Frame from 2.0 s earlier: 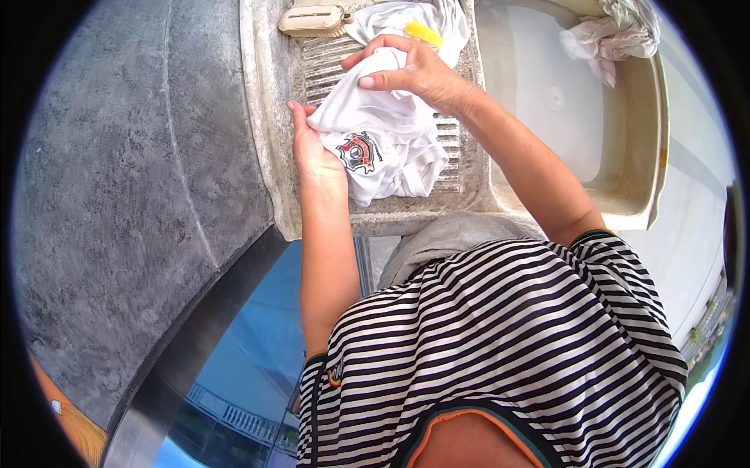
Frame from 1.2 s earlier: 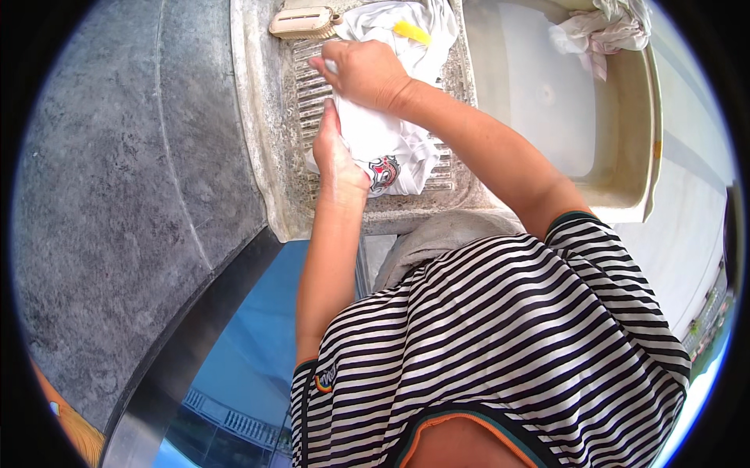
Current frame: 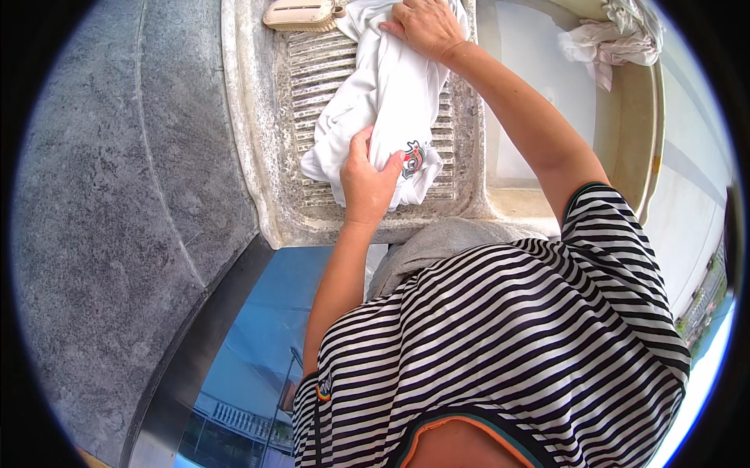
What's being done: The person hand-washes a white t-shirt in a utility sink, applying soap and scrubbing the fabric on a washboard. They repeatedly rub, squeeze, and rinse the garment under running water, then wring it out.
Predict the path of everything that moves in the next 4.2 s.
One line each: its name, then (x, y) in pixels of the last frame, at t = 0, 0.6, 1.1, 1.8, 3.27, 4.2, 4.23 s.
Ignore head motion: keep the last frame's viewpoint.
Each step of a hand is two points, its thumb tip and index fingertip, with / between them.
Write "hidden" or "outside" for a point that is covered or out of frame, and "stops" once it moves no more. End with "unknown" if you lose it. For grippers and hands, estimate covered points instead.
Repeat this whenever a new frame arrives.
white t-shirt with crest print: (381, 111) (381, 103) (386, 99) (383, 111) (395, 80) (394, 91) (396, 91)
left hand: (401, 156)/(372, 130) (412, 167)/(379, 122) (380, 147)/(381, 124) (343, 153)/(318, 149) (401, 167)/(391, 159) (382, 143)/(371, 134) (383, 140)/(372, 133)
right hand: (382, 24)/(400, 19) (382, 7)/(403, 4) outside outside/(447, 9) outside (449, 52)/(451, 43) (451, 48)/(452, 40)

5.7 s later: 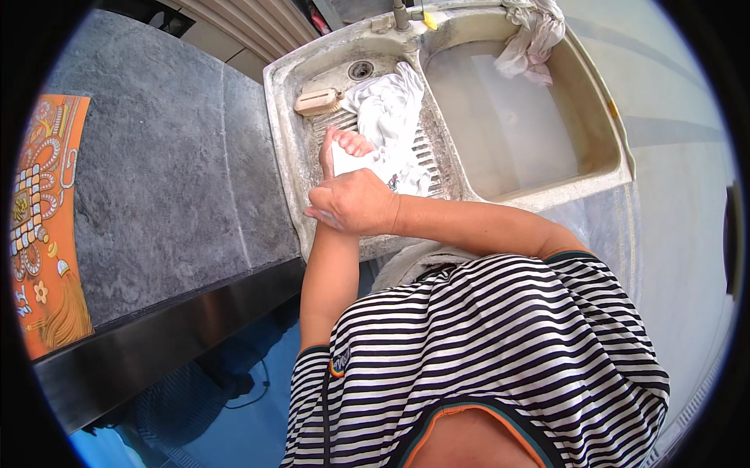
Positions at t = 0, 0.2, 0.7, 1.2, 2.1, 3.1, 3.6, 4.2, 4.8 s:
white t-shirt with crest print: (384, 135) (405, 153) (388, 151) (385, 142) (394, 122) (378, 151) (382, 133) (395, 155) (380, 135)
left hand: (329, 129)/(351, 129) (365, 112)/(389, 110) (320, 128)/(341, 130) (325, 132)/(347, 134) (325, 128)/(348, 131) (335, 101)/(333, 95) (309, 119)/(333, 115) (339, 115)/(364, 109) (343, 126)/(347, 116)
right hand: (309, 183)/(331, 172) (356, 88)/(375, 94) (365, 88)/(371, 106) (312, 190)/(331, 178) (317, 170)/(336, 161) (332, 119)/(330, 93) (305, 189)/(330, 174) (336, 101)/(355, 106) (369, 57)/(361, 57)

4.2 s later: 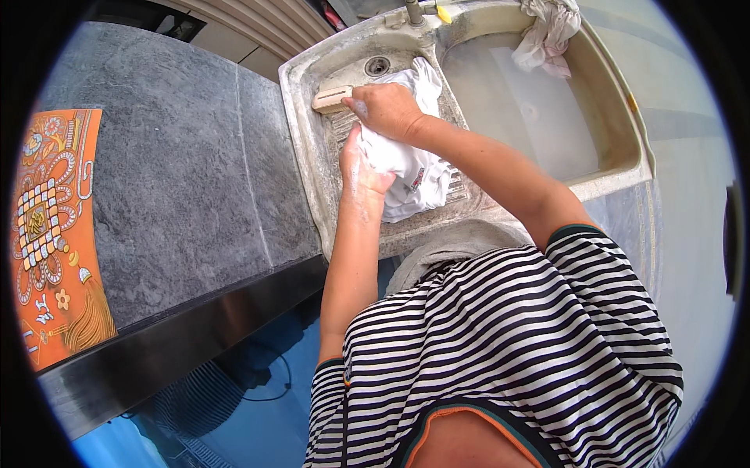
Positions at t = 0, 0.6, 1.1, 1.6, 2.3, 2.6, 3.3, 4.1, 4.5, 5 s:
white t-shirt with crest print: (404, 158) (388, 140) (414, 132) (406, 157) (406, 160) (400, 151) (398, 131) (397, 132) (395, 152) (386, 127)
left hand: (346, 121)/(370, 113) (350, 133)/(353, 121) (344, 130)/(365, 122) (335, 139)/(363, 133) (354, 141)/(372, 134) (363, 132)/(360, 130) (335, 150)/(357, 141) (338, 146)/(357, 149) (321, 121)/(344, 118) (332, 124)/(347, 123)
right hand: (341, 108)/(361, 111) (371, 61)/(363, 62) (336, 132)/(356, 137) (347, 128)/(358, 130) (335, 135)/(348, 132) (319, 125)/(326, 123) (341, 172)/(356, 172) (348, 182)/(367, 181) (361, 124)/(373, 119) (375, 75)/(385, 79)

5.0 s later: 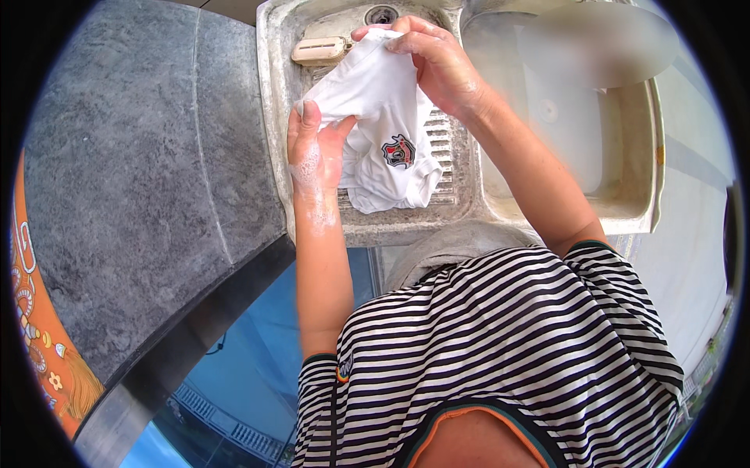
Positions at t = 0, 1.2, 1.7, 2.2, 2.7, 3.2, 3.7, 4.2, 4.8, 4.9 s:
white t-shirt with crest print: (381, 117) (389, 130) (404, 111) (395, 148) (375, 122) (368, 116) (369, 126) (381, 139) (384, 138) (393, 114)
left hand: (311, 102)/(333, 92) (360, 103)/(345, 80) (323, 108)/(347, 100) (312, 113)/(331, 107) (355, 136)/(340, 120) (335, 167)/(336, 157) (313, 136)/(316, 140) (329, 106)/(348, 97) (323, 99)/(354, 89) (316, 108)/(342, 95)
right hand: (380, 50)/(393, 58) (337, 57)/(341, 52) (326, 147)/(337, 135) (321, 124)/(327, 111) (392, 108)/(388, 91) (417, 56)/(415, 44) (408, 53)/(407, 40) (328, 110)/(339, 102) (330, 82)/(341, 69) (319, 127)/(331, 112)

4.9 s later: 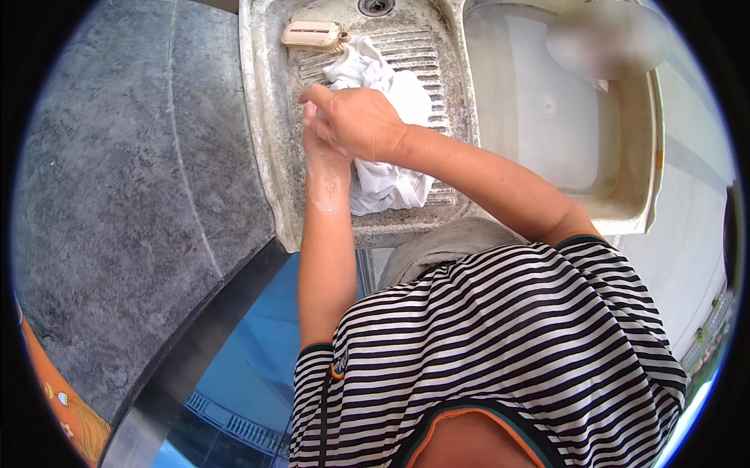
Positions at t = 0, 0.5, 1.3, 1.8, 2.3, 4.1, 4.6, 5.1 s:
white t-shirt with crest print: (393, 105) (377, 113) (364, 122) (367, 111) (379, 105) (363, 59) (374, 102) (379, 105)
left hand: (308, 97)/(336, 82) (304, 109)/(328, 97) (353, 125)/(331, 108) (356, 126)/(334, 109) (338, 103)/(322, 103) (346, 144)/(330, 119) (360, 172)/(327, 132) (385, 195)/(347, 153)
right hand: (312, 119)/(325, 103) (296, 185)/(320, 171) (409, 58)/(417, 47) (401, 51)/(403, 39) outside unknown

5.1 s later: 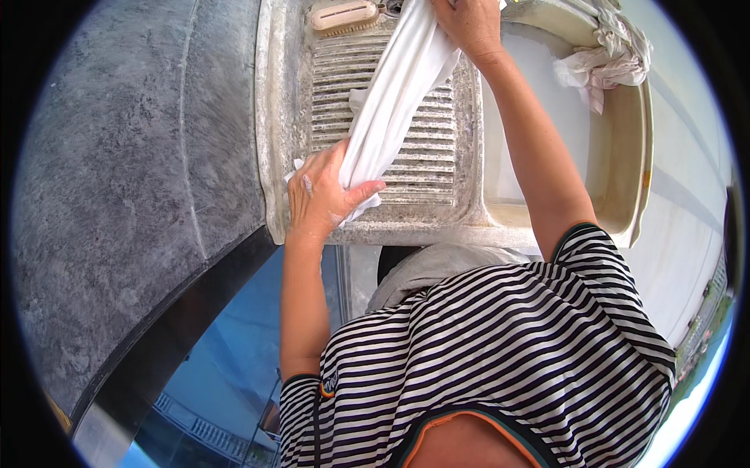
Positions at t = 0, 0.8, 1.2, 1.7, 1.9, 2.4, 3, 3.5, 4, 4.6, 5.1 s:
white t-shirt with crest print: (390, 99) (408, 123) (397, 134) (397, 137) (414, 108) (419, 108) (425, 101) (426, 101) (418, 112) (423, 104) (380, 97)
left hand: (388, 189)/(351, 144) (420, 152)/(392, 104) (420, 148)/(392, 105) (418, 143)/(387, 100) (434, 137)/(390, 95) (436, 136)/(398, 95) (440, 129)/(403, 87) (440, 127)/(402, 88) (436, 127)/(402, 88) (435, 123)/(403, 87) (296, 129)/(303, 130)
right hand: (425, 0)/outside (396, 60)/(406, 45) (401, 147)/(407, 145) (407, 158)/(406, 144) (395, 49)/(401, 42) (395, 54)/(396, 49) (399, 36)/(402, 30) (396, 42)/(402, 36) (400, 80)/(407, 76) (395, 48)/(400, 42) outside

